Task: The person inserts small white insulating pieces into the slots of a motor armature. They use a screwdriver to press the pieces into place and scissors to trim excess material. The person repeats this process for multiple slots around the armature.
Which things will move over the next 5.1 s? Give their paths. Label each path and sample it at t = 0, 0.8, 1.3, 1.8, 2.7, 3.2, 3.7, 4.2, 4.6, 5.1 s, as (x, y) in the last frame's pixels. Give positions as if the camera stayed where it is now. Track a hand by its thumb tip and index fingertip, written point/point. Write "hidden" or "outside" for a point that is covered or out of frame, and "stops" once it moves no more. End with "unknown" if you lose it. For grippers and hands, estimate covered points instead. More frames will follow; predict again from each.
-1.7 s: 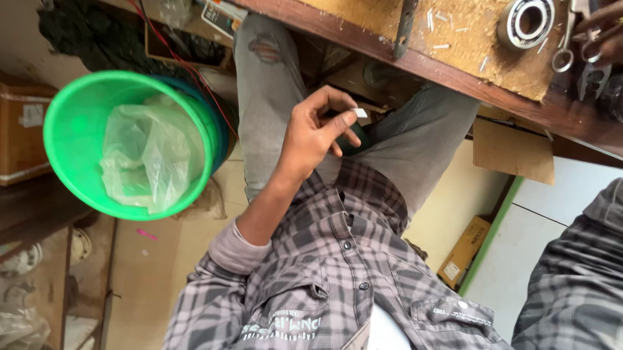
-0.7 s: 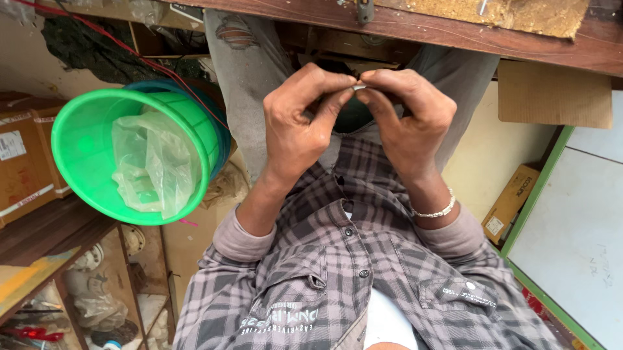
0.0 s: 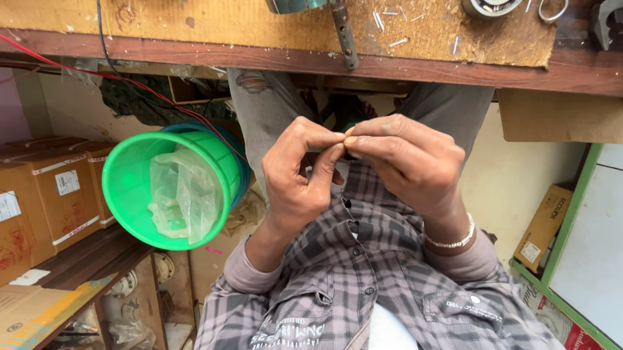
small white insulating piece: (345, 143) (359, 135) (361, 136) (358, 156) (341, 139) (355, 150) (430, 62) outside outside outside
round motor armature with copper coils: (316, 5) (316, 5) (316, 5) (316, 5) (316, 5) (316, 5) outside outside outside outside
left hand: (342, 143)/(341, 137) (364, 130)/(358, 121) (358, 135)/(355, 130) (352, 154)/(353, 152) (345, 152)/(338, 132) (359, 149)/(354, 143) outside outside outside outside
right hand: (354, 144)/(358, 138) (373, 135)/(374, 122) (363, 132)/(373, 127) (353, 154)/(370, 152) (349, 137)/(356, 129) (368, 144)/(367, 142) (441, 71)/(435, 61) outside outside outside

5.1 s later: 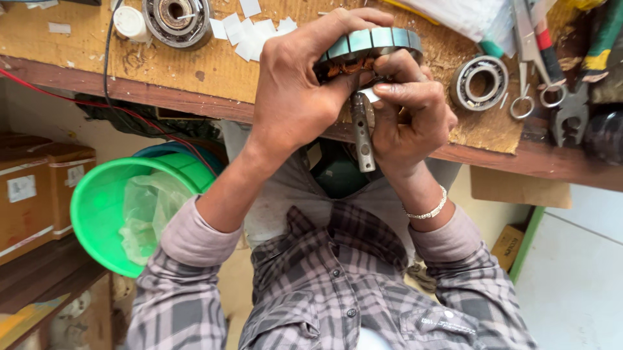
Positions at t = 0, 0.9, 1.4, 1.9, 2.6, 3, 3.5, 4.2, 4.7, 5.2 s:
small white insulating piece: (370, 94) (380, 87) (383, 87) (383, 93) (379, 85) (383, 83) (377, 77) hidden hidden hidden
round motor armature with copper coils: (368, 53) (368, 76) (369, 77) (365, 84) (372, 73) (379, 70) (376, 65) (376, 69) (358, 80) (358, 74)
left hand: (356, 71)/(373, 31) (366, 81)/(379, 54) (368, 84)/(381, 58) (363, 103)/(382, 62) (360, 91)/(371, 62) (370, 90)/(370, 54) (370, 88)/(363, 54) (361, 93)/(364, 58) (345, 96)/(362, 50) (365, 94)/(349, 48)
right hand: (373, 86)/(389, 84) (394, 84)/(398, 81) (401, 85)/(398, 86) (391, 92)/(400, 88) (399, 87)/(397, 89) (399, 87)/(391, 82) (393, 88)/(383, 76) (388, 92)/(380, 84) (353, 94)/(384, 39) (354, 87)/(381, 39)

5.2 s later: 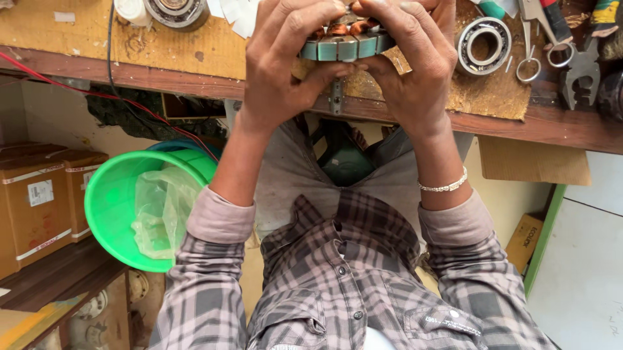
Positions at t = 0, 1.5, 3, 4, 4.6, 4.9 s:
round motor armature with copper coils: (346, 37) (350, 31) (350, 29) (353, 14) (358, 18) (358, 22)
left hand: (356, 62)/(335, 11) (352, 63)/(339, 15) (358, 61)/(346, 26) (355, 54)/(338, 8) (358, 45)/(343, 18) (361, 53)/(356, 16)
right hand: (344, 54)/(368, 1) (378, 60)/outside (360, 42)/(385, 11) (436, 53)/(455, 12) outside unknown

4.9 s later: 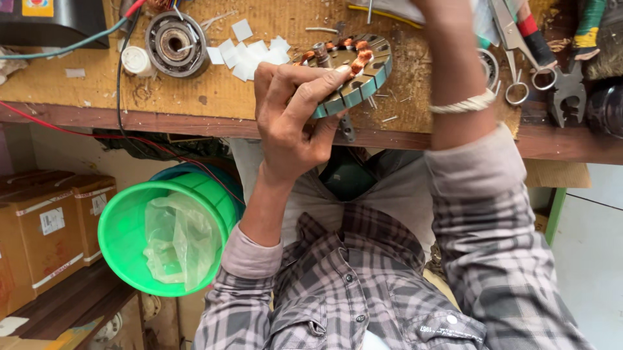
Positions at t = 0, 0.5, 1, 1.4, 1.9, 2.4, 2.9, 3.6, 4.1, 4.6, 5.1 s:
round motor armature with copper coils: (343, 76) (341, 73) (339, 63) (340, 65) (334, 67) (339, 67) (349, 71) (364, 71) (363, 72) stops
green-handled screwdriver: (399, 4) (522, 24) (478, 74) (447, 87) (421, 83) (420, 94) (488, 112) (454, 108) (435, 100) (441, 107) (489, 78)
left hand: (348, 101)/(341, 72) (337, 104)/(328, 49) (344, 102)/(345, 51) (343, 104)/(350, 58) (340, 101)/(346, 56) (346, 109)/(346, 61) (348, 106)/(350, 66) (361, 97)/(369, 56) (361, 98)/(372, 58) (361, 95)/(370, 59) (346, 93)/(339, 49)

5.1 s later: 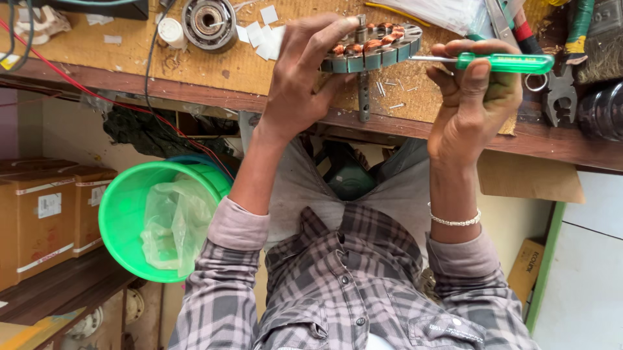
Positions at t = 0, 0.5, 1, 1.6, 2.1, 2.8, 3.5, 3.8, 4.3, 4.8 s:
round motor armature with copper coils: (368, 47) (378, 45) (385, 47) (388, 52) (386, 48) (385, 48) (389, 47) (385, 51) (380, 49) (365, 53)
green-handled screwdriver: (482, 62) (470, 77) (434, 106) (461, 104) (503, 106) (464, 83) (427, 106) (429, 105) (427, 96) (529, 4)
left hand: (354, 71)/(352, 19) (334, 62)/(364, 29) (362, 64)/(390, 32) (360, 63)/(388, 37) (353, 62)/(386, 34) (351, 65)/(388, 38) (357, 62)/(391, 35) (362, 64)/(385, 38) (360, 61)/(382, 37) (338, 62)/(372, 41)
right hand: (482, 63)/(471, 53) (453, 78)/(463, 54) (412, 98)/(427, 85) (445, 105)/(464, 81) (489, 109)/(501, 83) (449, 85)/(462, 60) (410, 101)/(432, 83) (413, 103)/(432, 84) (405, 88)/(425, 72) (575, 9)/outside

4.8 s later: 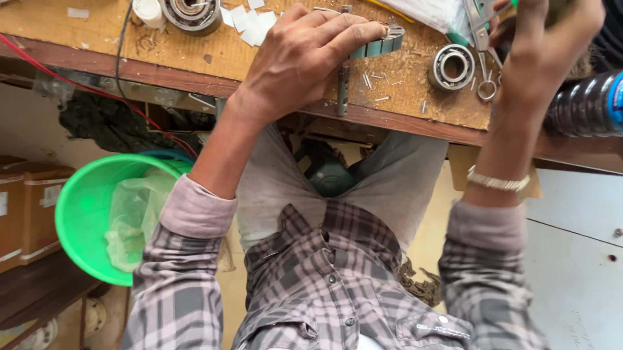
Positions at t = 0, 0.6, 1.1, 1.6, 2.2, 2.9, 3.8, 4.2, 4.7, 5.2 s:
metal scissors: (481, 39) (481, 39) (481, 39) (481, 39) (496, 60) (489, 186) (317, 169) (316, 168) (327, 167) (329, 166)
small white insulating piece: hidden hidden hidden hidden hidden (238, 104) (303, 145) (302, 147) (296, 141) (303, 145)
left hand: (334, 50)/(371, 28) (339, 71)/(361, 29) (347, 65)/(350, 36) (340, 60)/(362, 23) (286, 72)/(260, 29) (233, 103)/(236, 97) (299, 139)/(301, 135) (296, 141)/(299, 141) (288, 135)/(290, 131) (298, 143)/(296, 133)
right hand: (550, 11)/(554, 1) (385, 68)/(397, 26) (385, 62)/(382, 45) (367, 63)/(371, 12) (502, 117)/(508, 103) (484, 196)/(477, 192) (329, 231)/(313, 203) (327, 228)/(315, 204) (336, 218)/(323, 203) (332, 229)/(320, 198)

